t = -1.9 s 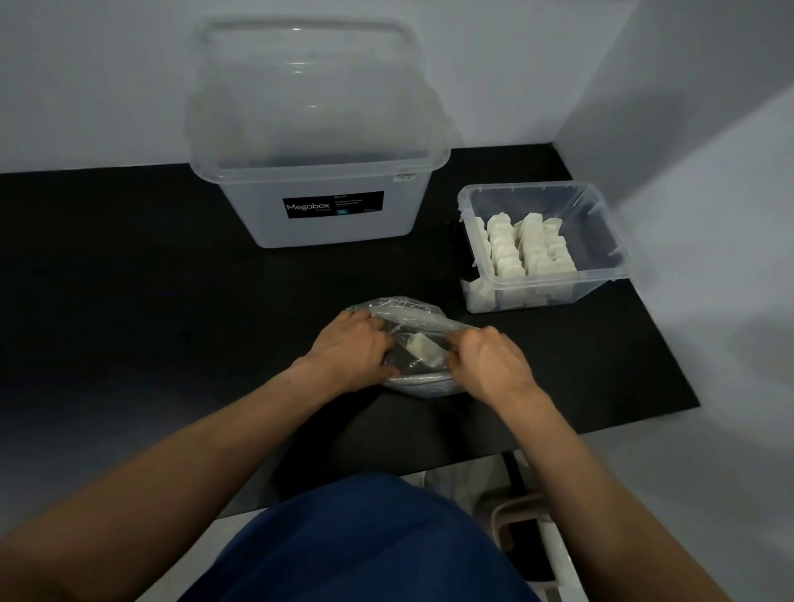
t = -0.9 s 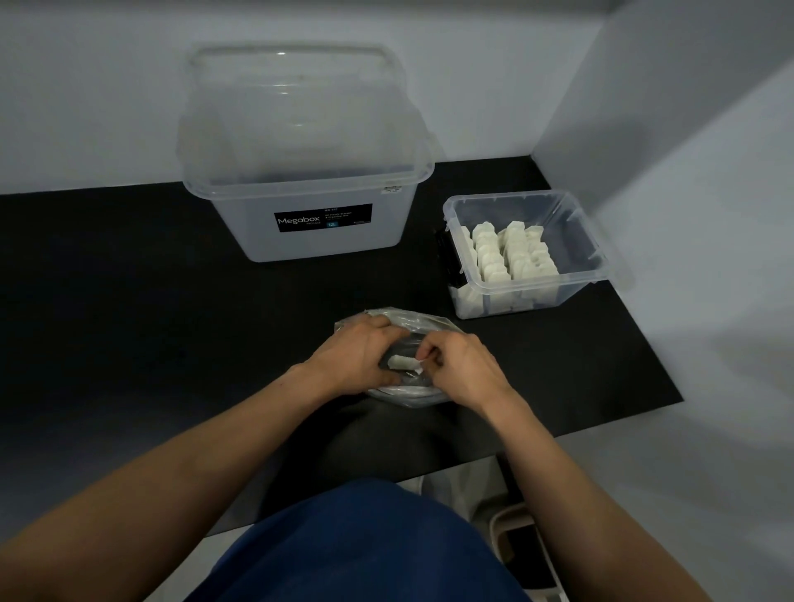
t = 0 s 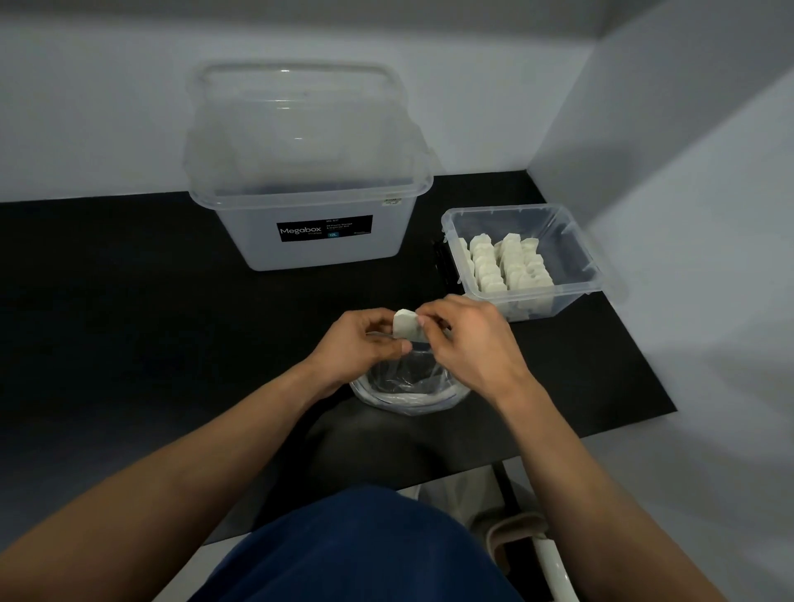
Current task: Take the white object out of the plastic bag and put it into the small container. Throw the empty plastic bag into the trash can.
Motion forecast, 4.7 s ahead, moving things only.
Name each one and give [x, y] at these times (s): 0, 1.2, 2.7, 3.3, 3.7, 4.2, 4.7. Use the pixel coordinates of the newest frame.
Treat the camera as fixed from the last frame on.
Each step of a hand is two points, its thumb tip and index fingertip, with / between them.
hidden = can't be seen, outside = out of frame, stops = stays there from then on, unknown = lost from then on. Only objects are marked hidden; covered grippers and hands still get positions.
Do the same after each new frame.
small white packet: [407, 325] [597, 257] hidden hidden hidden hidden hidden
small clear plastic container: [517, 262] [524, 261] [522, 262] [514, 252] [502, 215] [479, 173] [476, 176]
left hand: [410, 349]/[412, 326] [502, 301]/[499, 286] [493, 302]/[485, 293] [492, 284]/[467, 260] [484, 240]/[460, 211] [461, 186]/[429, 171] [486, 223]/[468, 199]
right hand: [422, 316]/[418, 309] [597, 257]/[591, 248] [576, 266]/[591, 226] [568, 280]/[589, 234] [547, 232]/[569, 191] [520, 182]/[538, 146] [520, 189]/[560, 151]

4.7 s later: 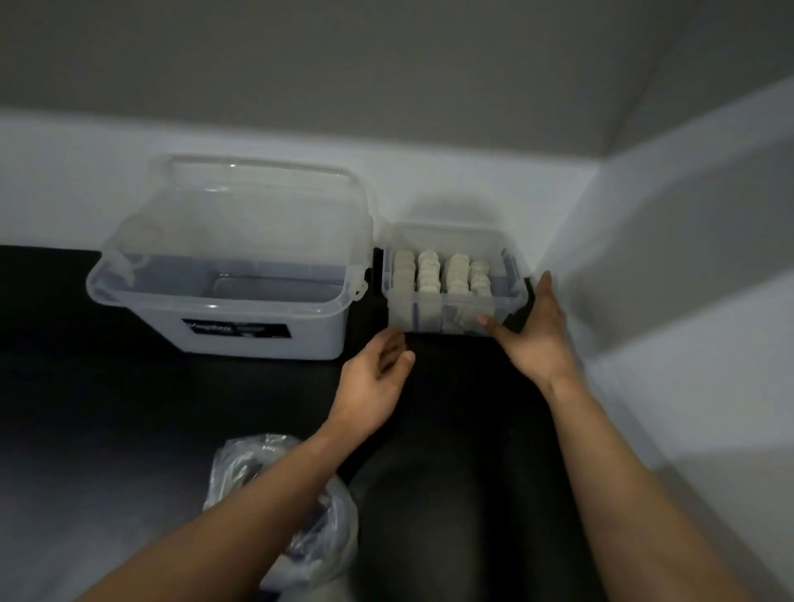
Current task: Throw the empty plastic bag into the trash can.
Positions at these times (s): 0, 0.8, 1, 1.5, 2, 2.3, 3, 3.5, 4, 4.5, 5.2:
clear plastic zip bag: [288, 511] [288, 503] [281, 484] [266, 496] [283, 499] [282, 488] [262, 464] [301, 548] outside outside outside
left hand: [412, 356]/[403, 321] [210, 463]/[210, 459] [201, 447]/[195, 448] [200, 444]/[215, 429] outside/[217, 467] [185, 514]/[208, 478] [216, 412]/[265, 421] [295, 525]/[313, 507] outside outside outside
right hand: [478, 316]/[541, 276] [346, 544]/[366, 504] [362, 538]/[365, 502] [294, 593]/[305, 535] [272, 546]/[310, 517] [251, 539]/[371, 476] [285, 471]/[277, 482] [339, 600]/[352, 574] outside outside outside

